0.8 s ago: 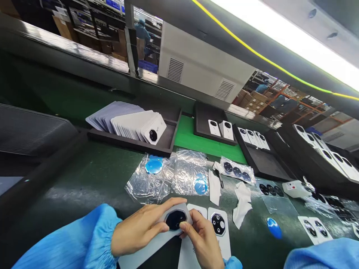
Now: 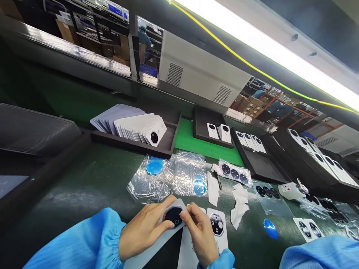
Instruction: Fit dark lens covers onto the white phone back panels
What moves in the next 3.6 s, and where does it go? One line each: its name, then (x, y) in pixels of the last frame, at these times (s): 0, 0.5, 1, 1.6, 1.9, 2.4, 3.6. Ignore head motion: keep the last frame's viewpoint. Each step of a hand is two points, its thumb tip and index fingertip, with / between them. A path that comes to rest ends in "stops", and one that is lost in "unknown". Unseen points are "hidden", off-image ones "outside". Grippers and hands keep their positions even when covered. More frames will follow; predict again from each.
white phone back panel with dark lens cover: (157, 239) (156, 238) (156, 226) (155, 227) (154, 212) (163, 227) (155, 132)
left hand: (171, 222)/(178, 211) (170, 220)/(181, 203) (173, 205)/(176, 189) (174, 191)/(169, 201) (166, 179)/(166, 181) (156, 194)/(157, 204) (157, 132)/(155, 131)
right hand: (180, 208)/(185, 223) (178, 203)/(184, 215) (177, 201)/(175, 197) (173, 204)/(169, 195) (164, 212)/(167, 212) (174, 208)/(168, 214) unknown

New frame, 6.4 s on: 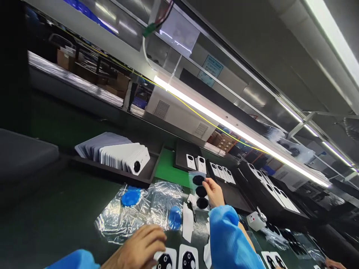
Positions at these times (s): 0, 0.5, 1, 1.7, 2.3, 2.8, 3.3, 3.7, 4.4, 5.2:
clear sheet of dark lens covers: (200, 191) (170, 197) (168, 199) (149, 202) (157, 200) (155, 209) (178, 189) (166, 201) stops
right hand: (200, 179)/(199, 183) (170, 187)/(165, 191) (167, 188)/(162, 191) (165, 185)/(164, 171) (215, 196)/(207, 195) (178, 189)/(175, 187) (191, 191)/(190, 193) (179, 204)/(177, 200) (178, 184)/(178, 185) (179, 183)/(179, 183)

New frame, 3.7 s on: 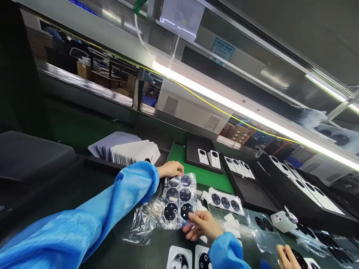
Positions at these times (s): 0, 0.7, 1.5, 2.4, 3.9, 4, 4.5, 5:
left hand: (184, 174)/(183, 172) (182, 178)/(181, 177) (174, 178)/(173, 178) (176, 183)/(173, 182) (175, 179)/(173, 177) (175, 179)/(173, 177) (174, 180)/(172, 178) (173, 177)/(171, 174)
right hand: (192, 202)/(190, 198) (190, 180)/(190, 181) (191, 179)/(191, 179) (172, 183)/(172, 184) (170, 178)/(169, 180) (170, 177)/(170, 180) (174, 175)/(174, 175) (174, 177)/(172, 179)

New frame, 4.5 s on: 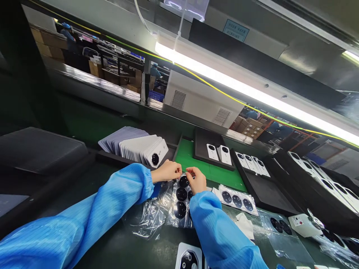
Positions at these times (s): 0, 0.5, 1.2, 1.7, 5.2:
left hand: (183, 177)/(180, 174) (182, 173)/(180, 170) (186, 176)/(187, 170) (192, 182)/(192, 178) (158, 215)/(167, 196)
right hand: (182, 171)/(183, 171) (183, 174)/(181, 175) (188, 190)/(186, 192) (189, 190)/(188, 189) outside

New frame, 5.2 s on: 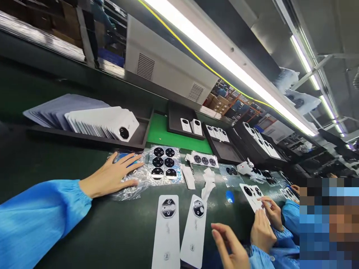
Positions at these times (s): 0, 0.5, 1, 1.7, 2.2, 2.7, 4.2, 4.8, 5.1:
white phone back panel: (167, 232) (157, 224) (147, 216) (145, 214) (145, 213) (144, 212) (159, 179) stops
dark round lens cover: (171, 174) (171, 174) (171, 174) (171, 173) (170, 173) (169, 174) (177, 181) (177, 184) (177, 184)
left hand: (137, 179)/(144, 164) (158, 234)/(151, 240) (152, 207)/(151, 184) (148, 208)/(145, 186) (151, 203)/(138, 183) (152, 201)/(137, 183) (164, 173)/(157, 162) stops

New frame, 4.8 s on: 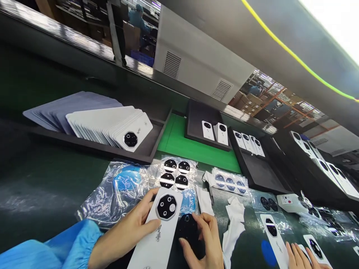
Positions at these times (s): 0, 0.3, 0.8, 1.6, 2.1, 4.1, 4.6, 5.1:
white phone back panel: (157, 232) (157, 230) (158, 232) outside outside hidden hidden hidden
dark round lens cover: (188, 229) (187, 229) (189, 230) (178, 267) outside hidden hidden hidden
left hand: (169, 218)/(163, 186) (168, 220)/(164, 187) (167, 218)/(163, 186) (167, 259)/outside (165, 265)/outside unknown

